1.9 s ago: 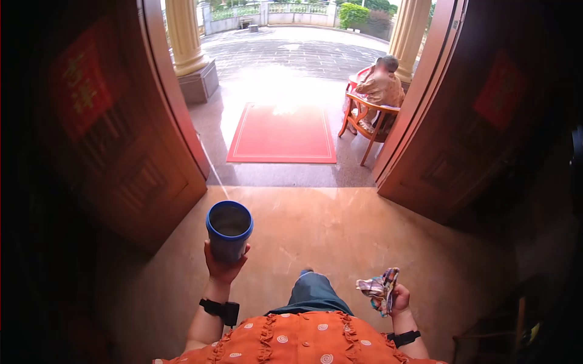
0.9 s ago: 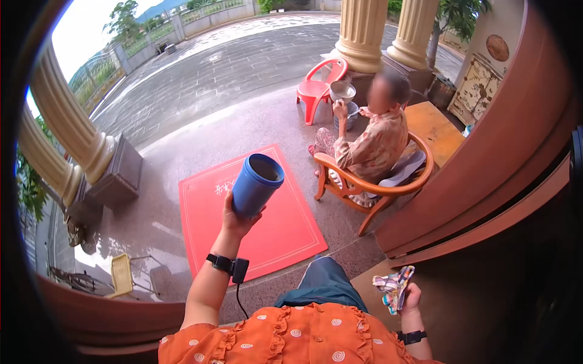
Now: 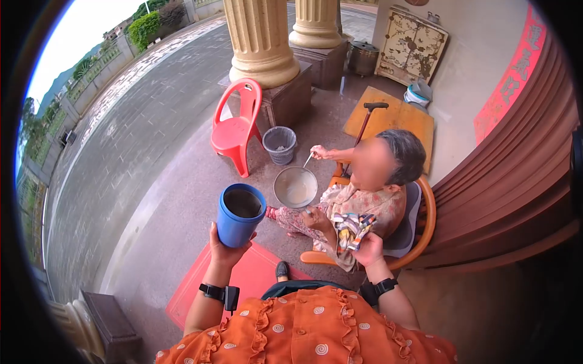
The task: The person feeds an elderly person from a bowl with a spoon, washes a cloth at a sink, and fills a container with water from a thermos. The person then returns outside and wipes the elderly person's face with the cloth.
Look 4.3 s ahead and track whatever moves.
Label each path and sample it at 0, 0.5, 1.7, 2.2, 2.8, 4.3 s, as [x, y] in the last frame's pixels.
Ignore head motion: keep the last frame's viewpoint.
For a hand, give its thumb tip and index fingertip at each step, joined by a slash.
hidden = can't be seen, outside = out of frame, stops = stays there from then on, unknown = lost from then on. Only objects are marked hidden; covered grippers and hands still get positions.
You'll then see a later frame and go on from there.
blue plastic cup: [240, 215] [242, 196] [264, 187] [288, 173] [277, 180] [272, 170]
multicolored striped cloth: [352, 231] [352, 233] [375, 250] [381, 259] [383, 259] [342, 215]
left hand: [212, 220]/[240, 214] [215, 195]/[245, 198] [237, 185]/[267, 189] [259, 167]/[282, 172] [262, 170]/[265, 174] [250, 169]/[275, 174]
right hand: [366, 230]/[356, 222] [363, 228]/[354, 218] [387, 247]/[384, 236] [394, 256]/[388, 245] [395, 256]/[392, 246] [358, 217]/[353, 203]

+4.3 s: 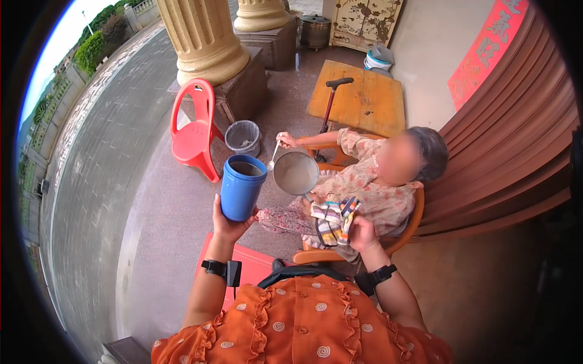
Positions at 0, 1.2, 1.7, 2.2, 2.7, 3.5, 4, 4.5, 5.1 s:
blue plastic cup: [241, 187] [203, 248] [213, 233] [210, 234] [207, 235] [211, 234] [217, 232] [200, 235] [165, 186]
multicolored striped cloth: [334, 220] [385, 160] [393, 190] [354, 227] [319, 212] [329, 250] [313, 244] [271, 264] [227, 226]
left hand: [216, 192]/[245, 190] [185, 259]/[205, 250] [190, 240]/[212, 234] [187, 241]/[210, 236] [183, 243]/[206, 237] [185, 240]/[209, 235] [191, 238]/[215, 234] [176, 241]/[204, 237] [143, 186]/[164, 189]
right hand: [354, 219]/[344, 203] [384, 174]/[385, 174] [390, 206]/[385, 204] [363, 228]/[352, 218] [303, 189]/[304, 173] [325, 244]/[327, 235] [332, 221]/[316, 228] [269, 257]/[267, 254] [225, 215]/[227, 217]

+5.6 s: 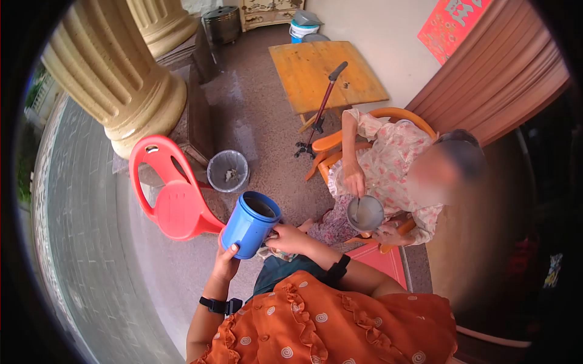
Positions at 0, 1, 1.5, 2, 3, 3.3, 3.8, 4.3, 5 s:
blue plastic cup: [250, 224] [302, 78] [299, 84] stops
multicolored striped cloth: [271, 248] [297, 149] [305, 126] [301, 168] [338, 270] [370, 309] [423, 282] [446, 170] [467, 148]
left hand: [236, 243]/[236, 221] [301, 87]/[296, 74] [289, 101]/[288, 93] [305, 155]/[309, 152] [339, 256]/[339, 254] [380, 298]/[380, 296] [439, 263]/[438, 263] [452, 176]/[448, 167] [469, 155]/[468, 148]
right hand: [269, 240]/[267, 230] [299, 145]/[303, 151] [323, 132]/[315, 126] [329, 177]/[318, 163] [365, 282]/[350, 278] [387, 319]/[388, 312] [432, 297]/[435, 290] [470, 253]/[467, 250] [485, 204]/[481, 203]

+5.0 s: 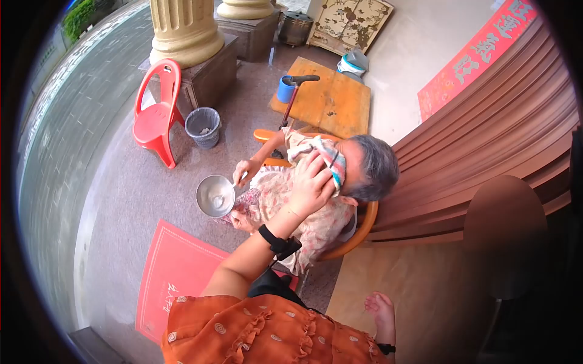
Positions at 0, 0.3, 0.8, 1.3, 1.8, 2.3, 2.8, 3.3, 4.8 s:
multicolored striped cloth: [330, 164] [343, 153] [318, 193] [341, 174] [363, 159] [349, 151] [382, 149] [348, 186] [384, 210]
left hand: [332, 177]/[332, 166] [346, 147]/[350, 135] [322, 186]/[326, 178] [346, 177]/[341, 169] [368, 170]/[368, 162] [353, 156]/[354, 151] [384, 145]/[383, 143] [354, 191]/[350, 178] [383, 199]/[383, 198]
right hand: [377, 294]/[374, 291] [367, 297]/[364, 294] [358, 301]/[354, 299] [353, 330]/[350, 328] [353, 339]/[350, 338] [352, 334]/[350, 334] [354, 335]/[350, 334] [357, 327]/[353, 325] [352, 344]/[347, 343]

